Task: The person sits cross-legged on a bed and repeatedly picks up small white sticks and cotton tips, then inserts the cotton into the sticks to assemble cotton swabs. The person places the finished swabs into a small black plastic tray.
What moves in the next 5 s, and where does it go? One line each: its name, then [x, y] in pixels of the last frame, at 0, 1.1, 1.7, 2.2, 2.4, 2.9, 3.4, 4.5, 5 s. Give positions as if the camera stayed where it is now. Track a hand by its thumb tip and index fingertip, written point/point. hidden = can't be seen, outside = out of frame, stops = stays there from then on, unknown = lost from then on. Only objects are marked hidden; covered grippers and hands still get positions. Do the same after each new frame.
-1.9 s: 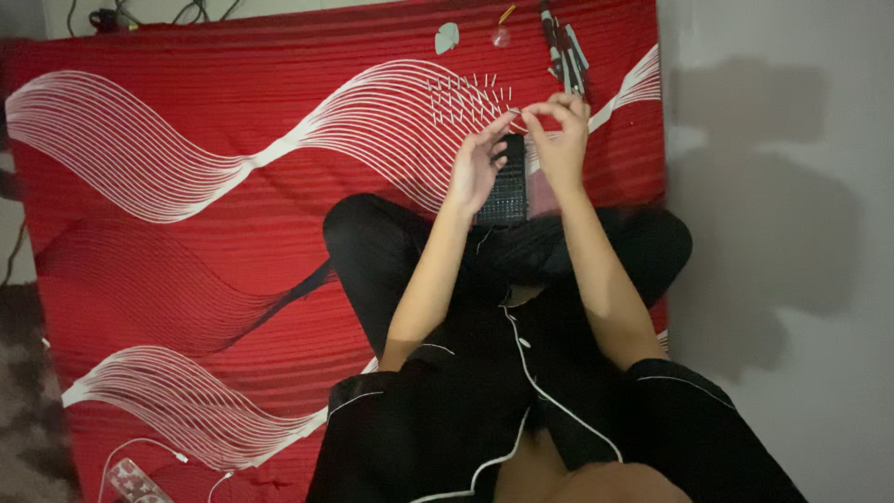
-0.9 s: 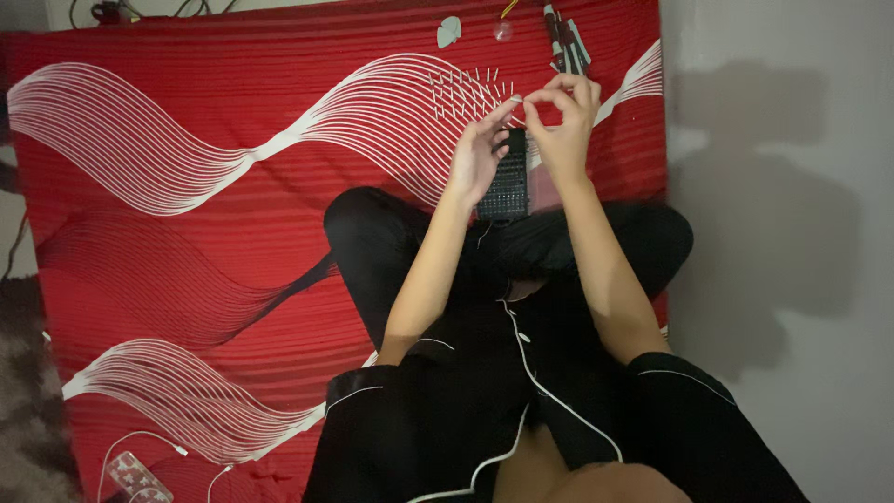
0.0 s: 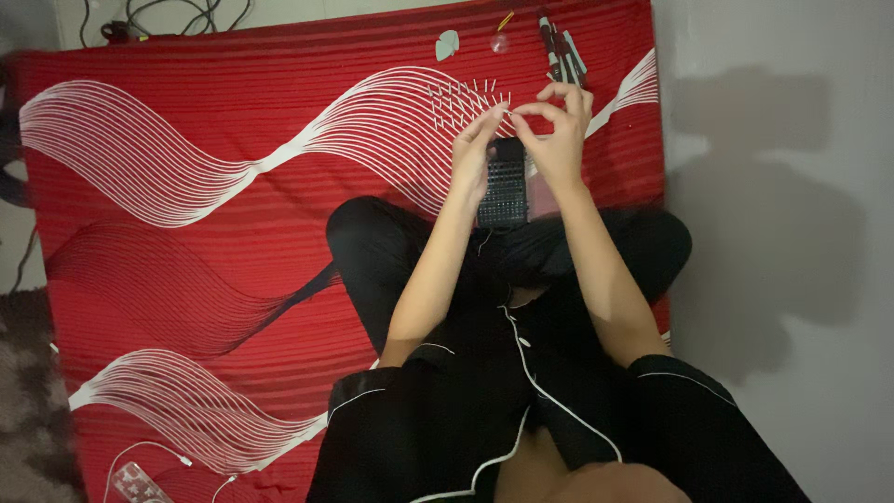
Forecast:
small silver screwdriver bit: [507, 112] [511, 109] [492, 113] [461, 119] [450, 122] [441, 127] hidden [439, 127] [439, 127]
left hand: [496, 114]/[506, 106] [466, 110]/[514, 107] [453, 115]/[500, 109] [433, 120]/[472, 112] [429, 125]/[462, 118] [443, 130]/[451, 132] [445, 129]/[450, 138] [457, 148]/[439, 139] [488, 198]/[474, 174]
right hand: [514, 121]/[520, 112] [520, 116]/[526, 112] [504, 121]/[511, 115] [476, 127]/[480, 122] [467, 130]/[472, 126] [453, 132]/[457, 130] [455, 129]/[459, 127] [475, 133]/[484, 123] [531, 163]/[539, 156]

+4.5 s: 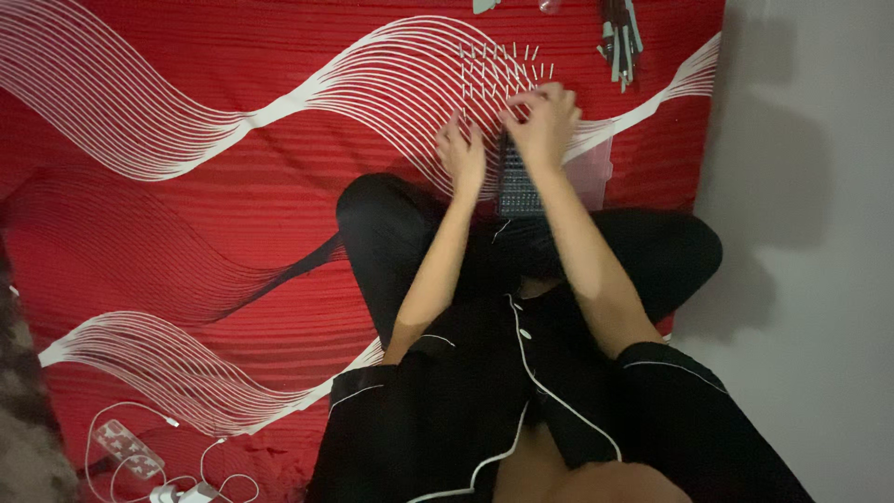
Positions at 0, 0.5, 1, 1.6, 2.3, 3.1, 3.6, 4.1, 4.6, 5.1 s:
black bit case with clear lid: [521, 176] [531, 169] [543, 161] [585, 144] [595, 145] [586, 144] [587, 158] stops
left hand: [475, 128]/[455, 115] [502, 184]/[489, 157] [509, 194]/[497, 155] [550, 183]/[540, 141] [554, 165]/[552, 146] [546, 190]/[537, 178] [542, 194]/[535, 185] [538, 195]/[533, 184] [449, 143]/[434, 149] [446, 144]/[439, 150]
right hand: [502, 118]/[512, 108] [555, 153]/[564, 146] [562, 151]/[565, 146] [606, 135]/[610, 129] [612, 151]/[616, 143] [558, 171]/[560, 166] [600, 161]/[606, 156] [597, 165]/[600, 163] stops

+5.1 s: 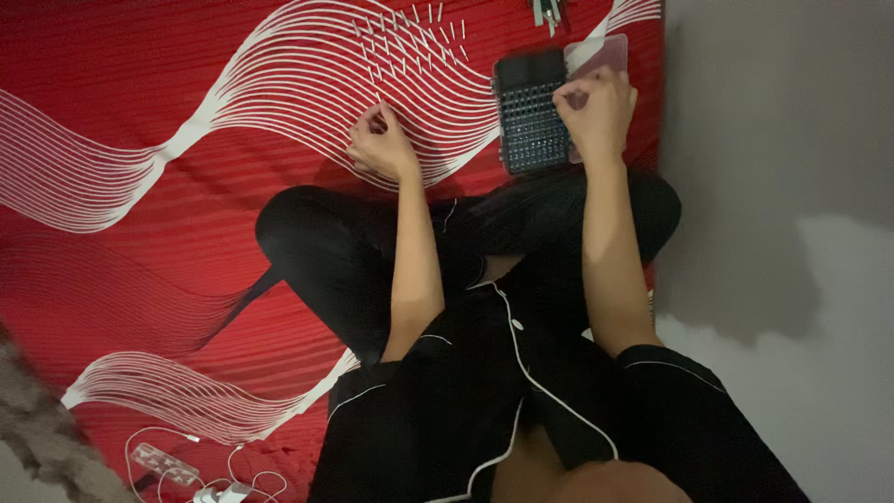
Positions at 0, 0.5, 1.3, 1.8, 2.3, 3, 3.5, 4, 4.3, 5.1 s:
small silver screwdriver bit: [380, 98] [451, 65] [474, 46] [472, 44] [473, 46] [474, 47] [473, 47] [474, 46] [474, 47] [469, 41]
left hand: [387, 105]/[382, 112] [458, 76]/[451, 80] [479, 59]/[470, 64] [477, 57]/[468, 66] [477, 58]/[468, 67] [476, 61]/[468, 71] [477, 60]/[469, 68] [478, 58]/[468, 65] [477, 59]/[470, 66] [436, 104]/[432, 108]
right hand: [556, 97]/[561, 95] [536, 90]/[540, 82] [526, 86]/[528, 79] [525, 85]/[528, 79] [556, 64]/[559, 58] [584, 54]/[585, 49] [583, 53]/[585, 48] [581, 53]/[583, 46] [581, 52]/[583, 45] [538, 88]/[542, 86]

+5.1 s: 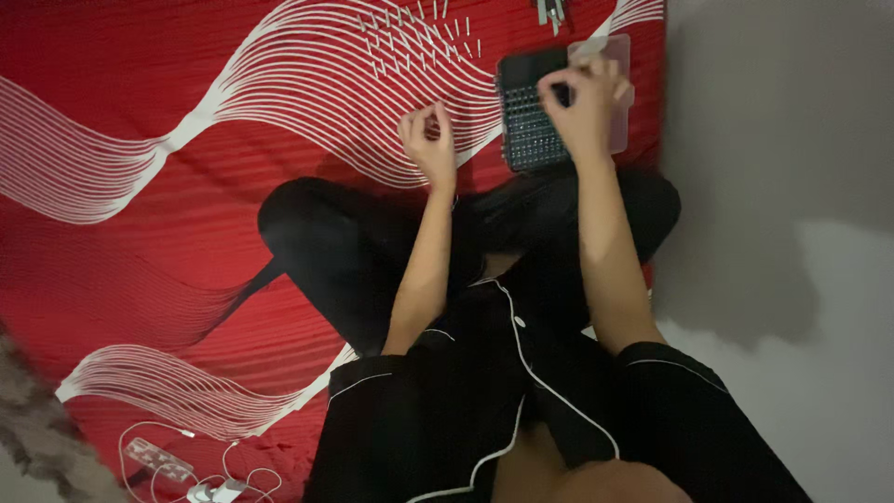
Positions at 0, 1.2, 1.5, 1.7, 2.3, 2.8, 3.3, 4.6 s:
small silver screwdriver bit: hidden hidden hidden hidden hidden [488, 128] [463, 119] [435, 118]
left hand: [440, 104]/[436, 109] [426, 119]/[424, 125] [425, 118]/[422, 125] [426, 118]/[422, 124] [429, 119]/[427, 120] [478, 136]/[484, 127] [454, 127]/[455, 116] [433, 127]/[431, 119]
right hand: [541, 92]/[545, 90] [514, 115]/[518, 111] [515, 114]/[520, 108] [516, 112]/[520, 108] [513, 113]/[521, 112] [491, 127]/[497, 122] [469, 124]/[468, 119] [444, 129]/[430, 117]

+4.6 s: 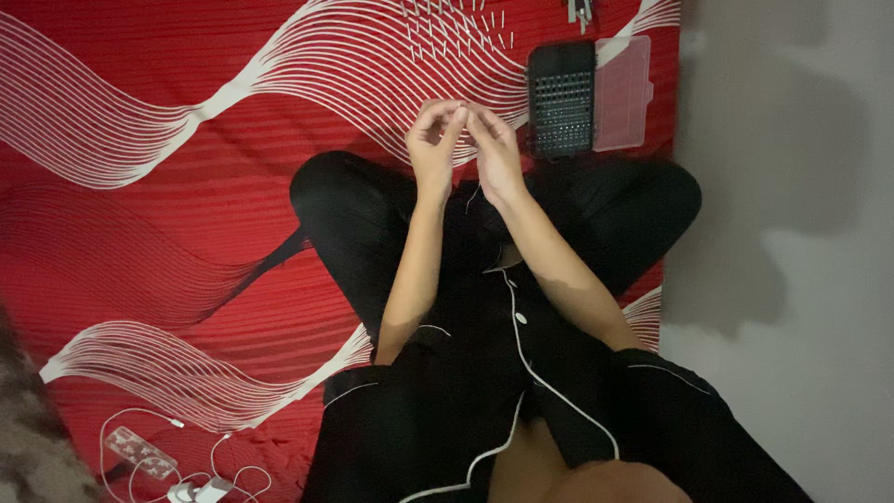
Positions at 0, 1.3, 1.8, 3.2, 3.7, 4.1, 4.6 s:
small silver screwdriver bit: [465, 105] [462, 99] [460, 105] [416, 74] stops
left hand: [464, 113]/[462, 105] [456, 108]/[460, 99] [452, 108]/[462, 95] [418, 83]/[409, 86] [419, 80]/[408, 85] [416, 81]/[409, 87] [471, 85]/[463, 76]
right hand: [473, 116]/[459, 104] [469, 112]/[461, 108] [469, 114]/[464, 108] [492, 120]/[487, 120] [493, 118]/[489, 120] [494, 120]/[491, 119] [549, 88]/[550, 88]

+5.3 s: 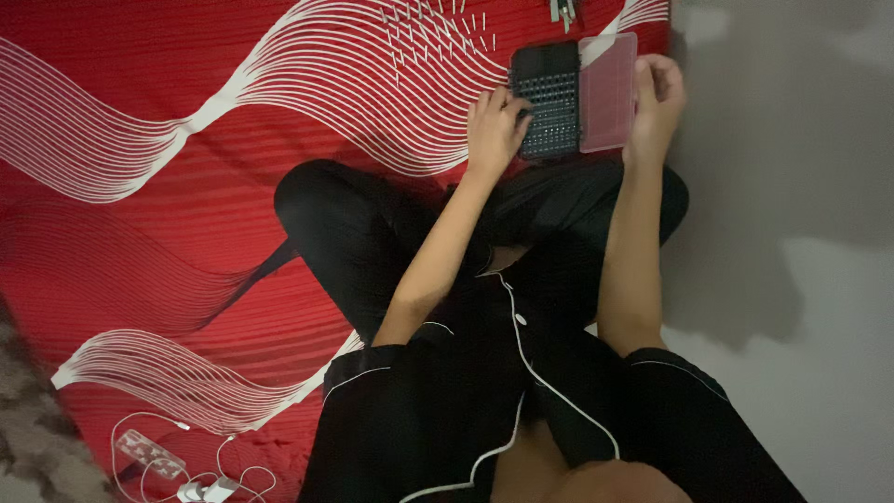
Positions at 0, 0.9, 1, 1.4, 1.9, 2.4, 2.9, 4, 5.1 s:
small silver screwdriver bit: hidden hidden hidden hidden hidden [548, 115] [541, 117] [517, 88] [510, 75]
left hand: [528, 120]/[526, 105] [522, 115]/[522, 108] [521, 116]/[522, 106] [523, 116]/[522, 109] [524, 113]/[525, 106] [538, 117]/[535, 108] [534, 122]/[532, 114] [504, 96]/[504, 85] [500, 85]/[500, 72]
right hand: [643, 63]/[638, 63] [631, 70]/[628, 69] [630, 69]/[628, 67] [628, 70]/[626, 68] [627, 67]/[625, 67] [567, 105]/[566, 97] [548, 121]/[552, 112] [524, 98]/[530, 80] [521, 80]/[526, 67]

